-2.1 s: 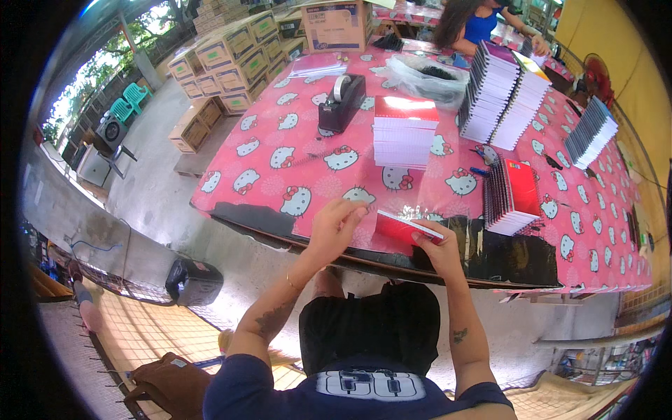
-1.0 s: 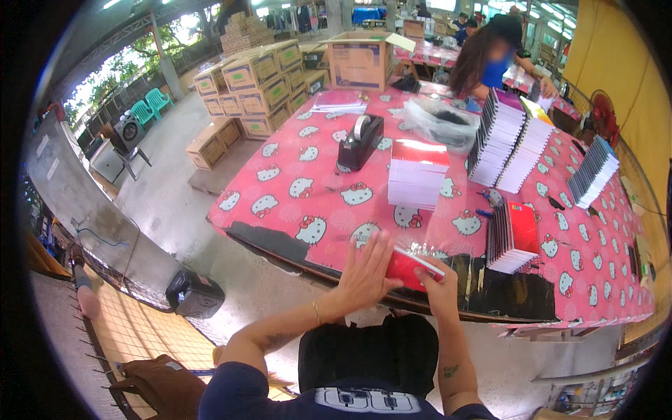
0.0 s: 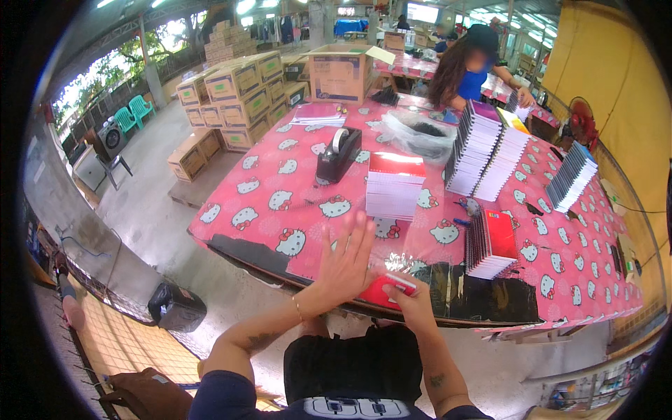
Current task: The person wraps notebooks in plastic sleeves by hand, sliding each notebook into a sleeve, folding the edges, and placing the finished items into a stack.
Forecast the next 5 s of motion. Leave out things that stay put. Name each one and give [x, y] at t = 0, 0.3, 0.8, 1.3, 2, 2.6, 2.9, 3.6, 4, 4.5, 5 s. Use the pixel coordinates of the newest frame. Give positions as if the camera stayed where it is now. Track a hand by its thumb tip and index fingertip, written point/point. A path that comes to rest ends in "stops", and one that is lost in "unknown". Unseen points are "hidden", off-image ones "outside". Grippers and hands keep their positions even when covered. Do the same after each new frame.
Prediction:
red notebook: [386, 289] [389, 285] [385, 282] [391, 281] [391, 285] [393, 285] [491, 226] [496, 228] [500, 233] stops
red notebook: [396, 165] [396, 165] [396, 165] [396, 165] [396, 165] [396, 165] [396, 165] [396, 163] [408, 279] [394, 276] [393, 279]
left hand: [385, 271]/[366, 226] [387, 280]/[375, 236] [389, 304]/[385, 268] [393, 297]/[392, 259] [389, 282]/[392, 274] [389, 282]/[395, 270] [402, 223]/[406, 203] [384, 178]/[392, 167] [393, 274]/[405, 256] [324, 197]/[324, 186] [363, 264]/[365, 257]
right hand: [387, 288]/[387, 274] [387, 287]/[386, 273] [388, 288]/[384, 273] [380, 295]/[377, 279] [409, 287]/[404, 276] [403, 277]/[407, 267] [487, 256]/[489, 227] [485, 256]/[493, 233] [408, 285]/[422, 261] [403, 280]/[404, 272] [402, 283]/[402, 273]

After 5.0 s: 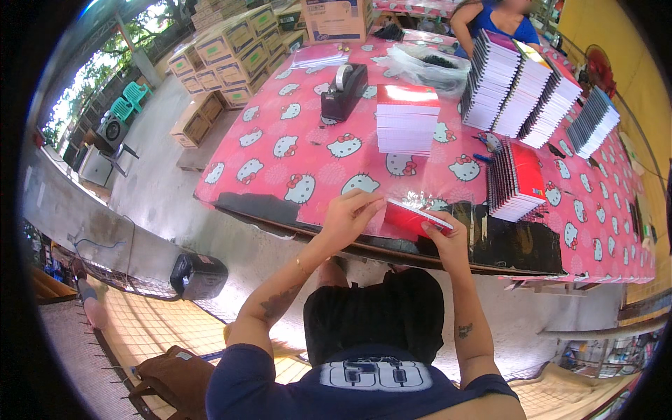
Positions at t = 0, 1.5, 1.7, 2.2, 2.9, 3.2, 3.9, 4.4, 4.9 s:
red notebook: [414, 219] [396, 227] [394, 229] [398, 225] [408, 229] [407, 232] [409, 234] [409, 231] [521, 162]
left hand: [380, 205]/[382, 197] [379, 242]/[374, 198] [386, 242]/[379, 194] [400, 247]/[397, 207] [409, 225]/[410, 207] [408, 223]/[408, 218] [408, 231]/[406, 221] [409, 234]/[410, 221] [409, 212]/[420, 188]
right hand: [423, 224]/[423, 214] [403, 226]/[400, 213] [396, 228]/[393, 214] [401, 235]/[397, 218] [400, 235]/[399, 217] [428, 232]/[424, 219] [427, 232]/[425, 225] [425, 224]/[432, 221] [527, 175]/[543, 156]

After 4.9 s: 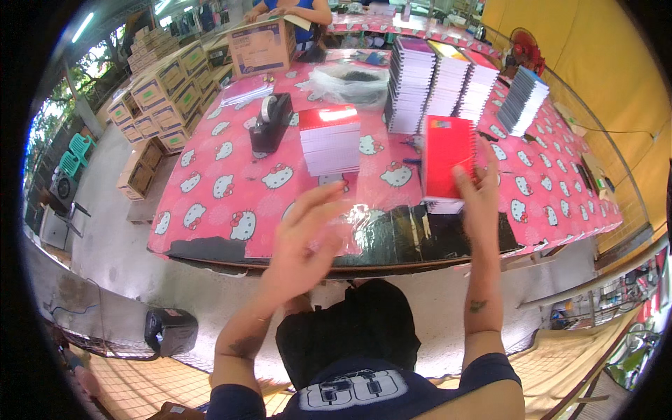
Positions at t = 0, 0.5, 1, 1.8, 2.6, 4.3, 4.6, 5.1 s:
red notebook: [328, 118] [328, 118] [328, 118] [353, 226] [298, 223] [287, 225] stops
left hand: [342, 228]/[348, 204] [336, 184]/[338, 170] [322, 138]/[332, 123] [278, 179]/[269, 159] [310, 77]/[310, 74] [321, 75]/[314, 65] [323, 76]/[322, 63] [321, 73]/[316, 68]
right hand: [456, 169]/[471, 147] [470, 163]/[482, 152] [421, 187]/[435, 155] [360, 230]/[363, 218] [308, 232]/[321, 226] [310, 229]/[319, 224] [309, 229]/[318, 226] [305, 231]/[314, 230]

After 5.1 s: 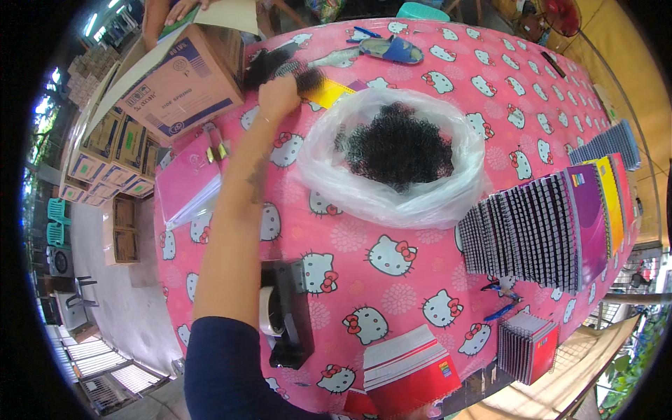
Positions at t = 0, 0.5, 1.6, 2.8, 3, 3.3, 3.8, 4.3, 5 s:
red notebook: [360, 403] [369, 393] [425, 403] [432, 409] [430, 405] [425, 404] [428, 414] [425, 416] [422, 417]
bunch of black spiral coils: [286, 76] [237, 109] [308, 383] [315, 383] stops
left hand: [298, 94]/[285, 84] [244, 110]/[248, 110] [324, 381]/[309, 373] outside/[396, 412] outside outside outside outside outside
right hand: [382, 404]/[385, 391] [383, 396]/[392, 390] [436, 401]/[436, 397] [440, 406]/[437, 402] [439, 405]/[436, 399] [435, 404]/[432, 398] [436, 404]/[433, 400] [432, 411]/[428, 407] [431, 413]/[425, 409]

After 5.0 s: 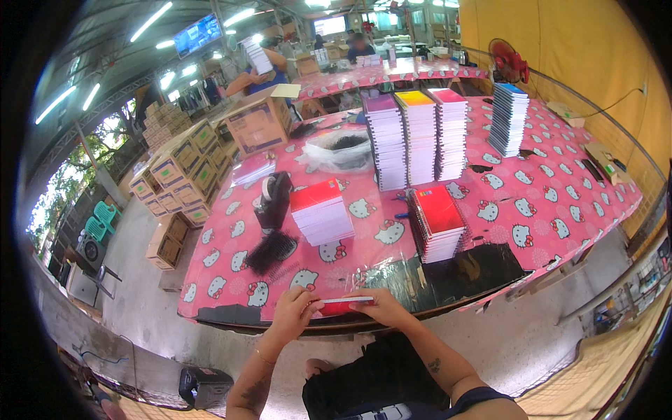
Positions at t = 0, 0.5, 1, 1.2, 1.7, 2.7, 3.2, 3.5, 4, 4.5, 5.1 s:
red notebook: [340, 306] [345, 305] [345, 301] [346, 300] [341, 302] [350, 299] [350, 302] stops
left hand: [320, 305]/[316, 296] [339, 309]/[317, 288] [348, 314]/[320, 288] [356, 317]/[333, 289] [358, 319]/[337, 289] [345, 300]/[340, 287] [348, 300]/[343, 291] stops
right hand: [351, 307]/[345, 298] [354, 306]/[349, 296] [351, 302]/[346, 291] [352, 300]/[346, 289] [350, 306]/[341, 293] [349, 303]/[345, 290] [360, 294]/[358, 287] stops

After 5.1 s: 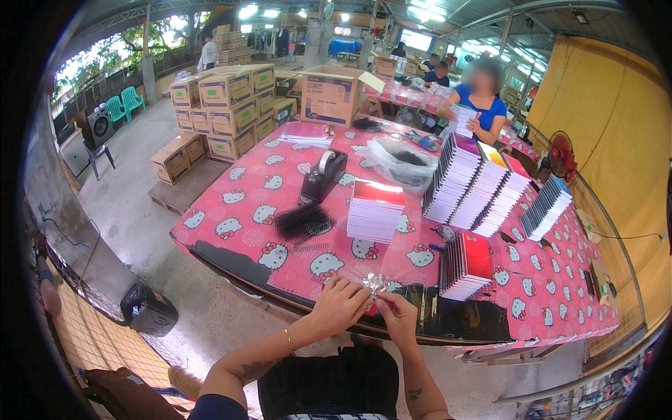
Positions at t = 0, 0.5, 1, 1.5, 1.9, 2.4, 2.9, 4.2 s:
red notebook: [369, 304] [367, 302] [369, 304] [368, 307] [377, 303] [478, 254] stops
red notebook: [378, 193] [378, 193] [378, 193] [378, 193] [378, 193] [378, 193] [382, 192] [374, 297]
right hand: [378, 302]/[379, 295] [379, 305]/[378, 292] [383, 302]/[380, 293] [381, 301]/[382, 299] [391, 299]/[391, 280] [476, 274]/[479, 251] [467, 271]/[482, 249] [382, 303]/[382, 294]

